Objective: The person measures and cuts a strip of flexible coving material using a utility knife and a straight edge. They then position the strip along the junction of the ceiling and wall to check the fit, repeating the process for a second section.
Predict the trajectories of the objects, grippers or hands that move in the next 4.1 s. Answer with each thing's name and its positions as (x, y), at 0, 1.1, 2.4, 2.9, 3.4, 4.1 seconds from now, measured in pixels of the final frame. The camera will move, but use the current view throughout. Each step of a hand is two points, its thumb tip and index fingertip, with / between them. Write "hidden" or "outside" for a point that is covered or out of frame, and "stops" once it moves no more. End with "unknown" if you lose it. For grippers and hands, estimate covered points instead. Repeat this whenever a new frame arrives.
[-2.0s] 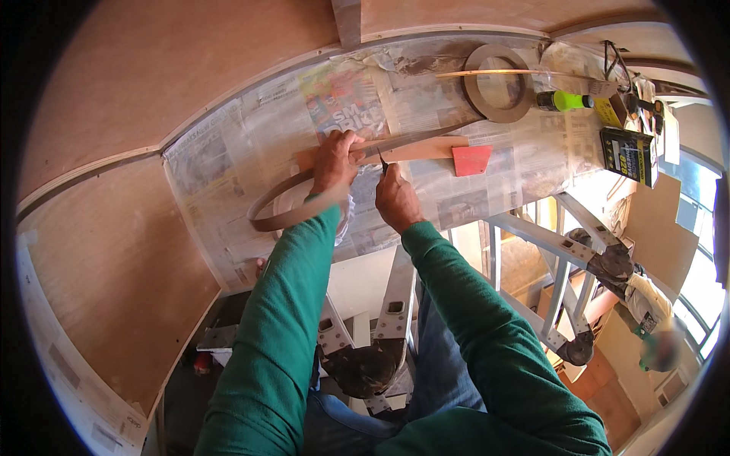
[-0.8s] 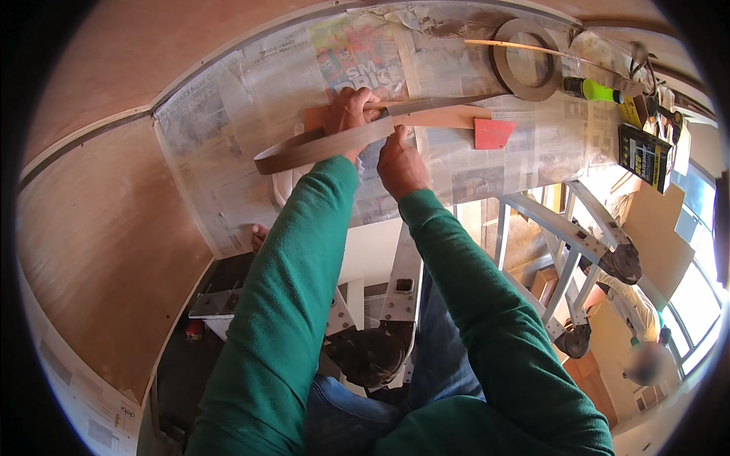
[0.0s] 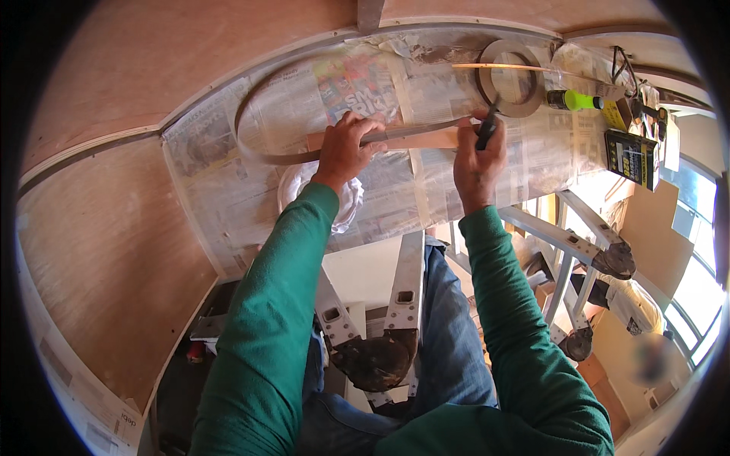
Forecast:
flexible brown edging strip: (245, 142) (221, 162) (278, 124) (245, 141) (233, 129) (239, 109)
black and silver utility knife: (487, 127) (392, 127) (458, 187) (418, 184) (473, 147) (506, 172)
left hand: (381, 145)/(378, 126) (352, 137)/(347, 138) (394, 109)/(376, 97) (359, 127)/(353, 120) (357, 124)/(350, 114) (374, 131)/(371, 131)
right hand: (464, 121)/(473, 117) (365, 140)/(368, 133) (444, 191)/(436, 166) (404, 178)/(387, 149) (470, 159)/(474, 147) (379, 129)/(368, 112)

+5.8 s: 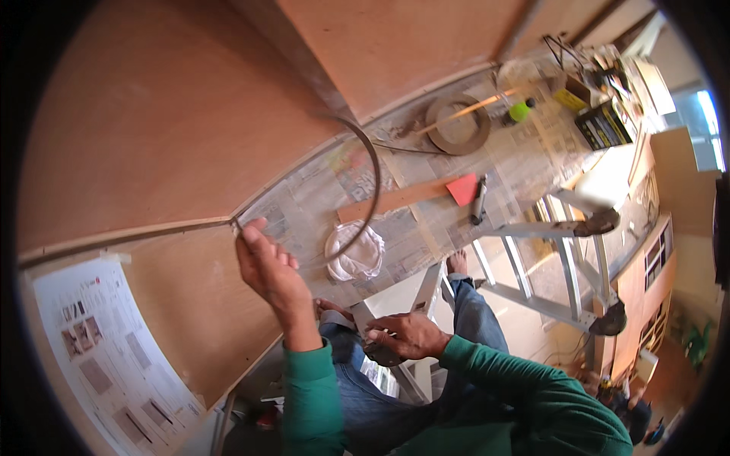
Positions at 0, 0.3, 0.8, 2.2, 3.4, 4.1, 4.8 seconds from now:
flexible brown edging strip: (375, 199) (351, 259) (375, 266) (401, 212) (479, 275) (492, 267) (482, 279)
left hand: (248, 220)/(263, 215) (248, 237)/(263, 236) (287, 221)/(313, 219) (291, 204)/(279, 197) (400, 315)/(402, 317) (418, 313)/(415, 313) (421, 320)/(421, 314)
right hand: (375, 338)/(375, 325) (392, 319)/(390, 311) (449, 181)/(416, 184) (532, 235)/(538, 229) (580, 226)/(582, 224) (578, 233)/(584, 227) (582, 232)/(592, 228)

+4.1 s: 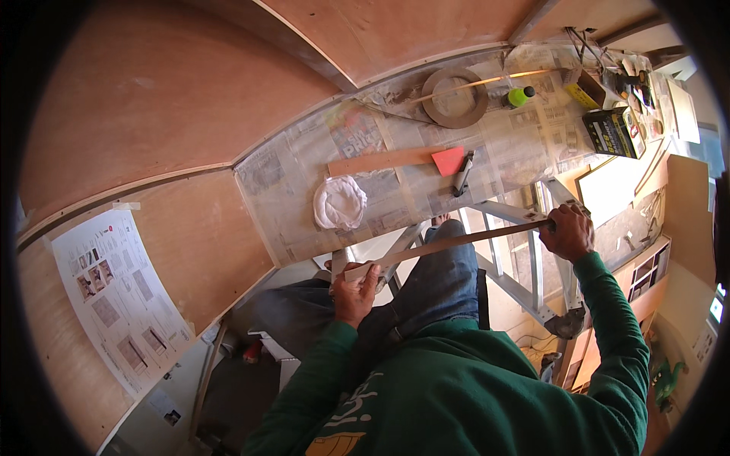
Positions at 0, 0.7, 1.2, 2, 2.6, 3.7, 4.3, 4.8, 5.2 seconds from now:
flexible brown edging strip: (451, 242) (440, 250) (447, 260) (443, 255) (448, 225) (450, 180) (449, 150) (434, 141) (287, 112)
left hand: (376, 270)/(375, 269) (375, 276)/(377, 271) (371, 275)/(372, 269) (366, 272)/(372, 259) (371, 241)/(373, 216) (361, 192)/(373, 179) (363, 168)/(378, 158) (350, 145)/(368, 144) (242, 149)/(249, 146)
right hand: (546, 229)/(554, 225) (552, 230)/(563, 228) (555, 227)/(567, 228) (557, 226)/(567, 226) (558, 220)/(563, 211) (561, 208)/(572, 207) (563, 206)/(576, 206) (551, 197)/(563, 196) (415, 126)/(408, 115)

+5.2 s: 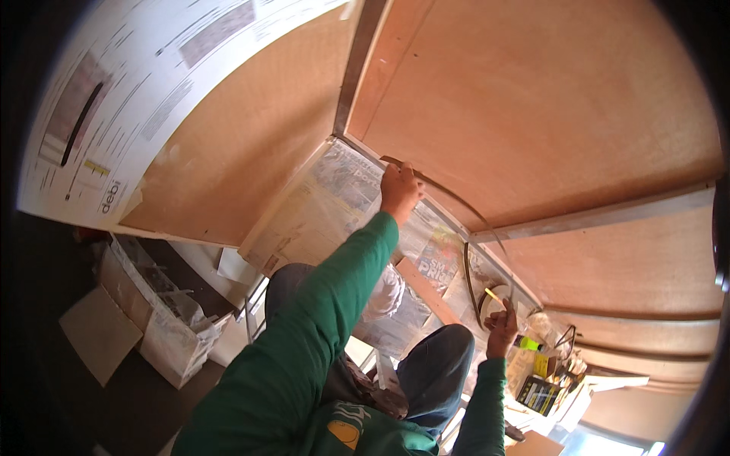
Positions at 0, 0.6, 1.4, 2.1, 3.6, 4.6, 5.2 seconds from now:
flexible brown edging strip: (470, 209) (435, 220) (430, 213) (461, 230) (542, 315) (554, 326) (517, 315)
left hand: (412, 166)/(414, 172) (418, 157)/(421, 147) (410, 159)/(409, 151) (475, 194)/(480, 192) (508, 330)/(506, 340) (505, 339)/(509, 345) (505, 327)/(504, 339)
right hand: (500, 315)/(502, 303) (486, 298)/(490, 280) (476, 281)/(478, 285) (431, 287)/(426, 272) (556, 295)/(562, 268) (662, 359)/(664, 348) (514, 324)/(526, 290)

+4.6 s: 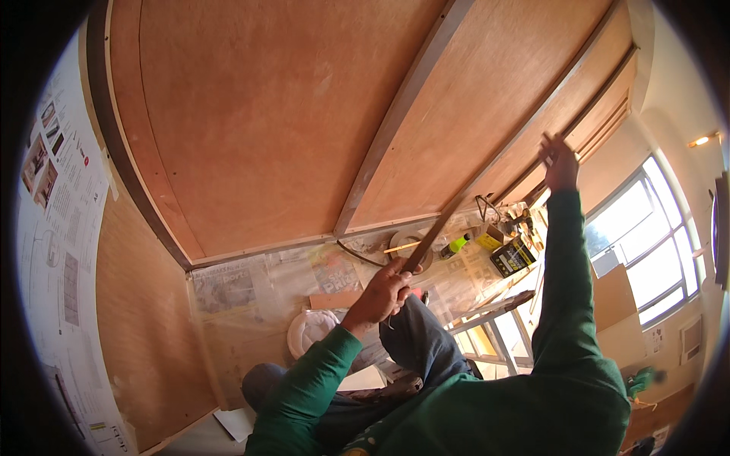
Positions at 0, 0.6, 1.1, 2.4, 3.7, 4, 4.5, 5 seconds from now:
flexible brown edging strip: (439, 226) (401, 252) (435, 241) (437, 233) (449, 206) (479, 201) (507, 216) (420, 285)
left hand: (411, 274)/(421, 273) (402, 267)/(413, 273) (414, 271)/(427, 284) (404, 269)/(391, 235) (417, 284)/(430, 278) (428, 296)/(440, 291) (437, 306)/(443, 309) (422, 289)/(427, 286)
right hand: (554, 143)/(547, 136) (405, 259)/(389, 231) (438, 217)/(424, 194) (443, 261)/(440, 254) (452, 173)/(434, 156) (488, 151)/(473, 134) (569, 117)/(563, 107) (430, 280)/(413, 271)

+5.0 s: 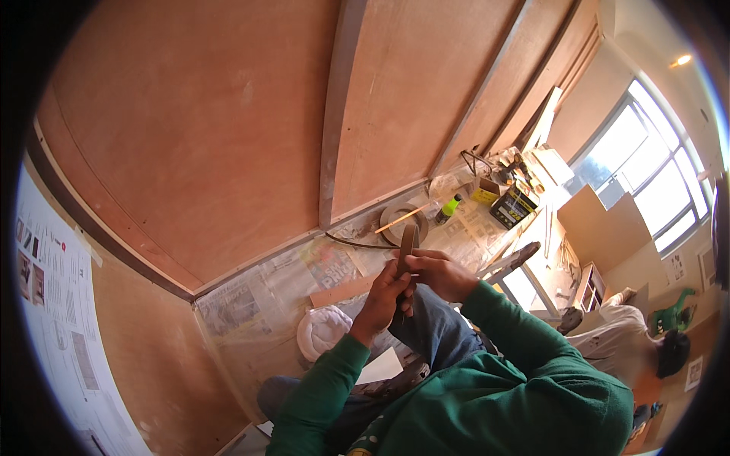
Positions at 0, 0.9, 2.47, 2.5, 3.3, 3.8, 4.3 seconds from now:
flexible brown edging strip: (405, 268) (457, 196) (437, 178) (441, 178) (418, 201) (458, 197) (391, 237)
left hand: (407, 272)/(414, 268) (422, 279)/(428, 291) (414, 278)/(409, 255) (409, 276)/(406, 256) (402, 263)/(413, 267) (424, 282)/(429, 289) (383, 267)/(397, 248)
right hand: (415, 261)/(397, 253) (464, 140)/(446, 125) (437, 155)/(415, 148) (442, 150)/(420, 140) (413, 160)/(391, 133) (479, 70)/(462, 56) (367, 133)/(340, 105)

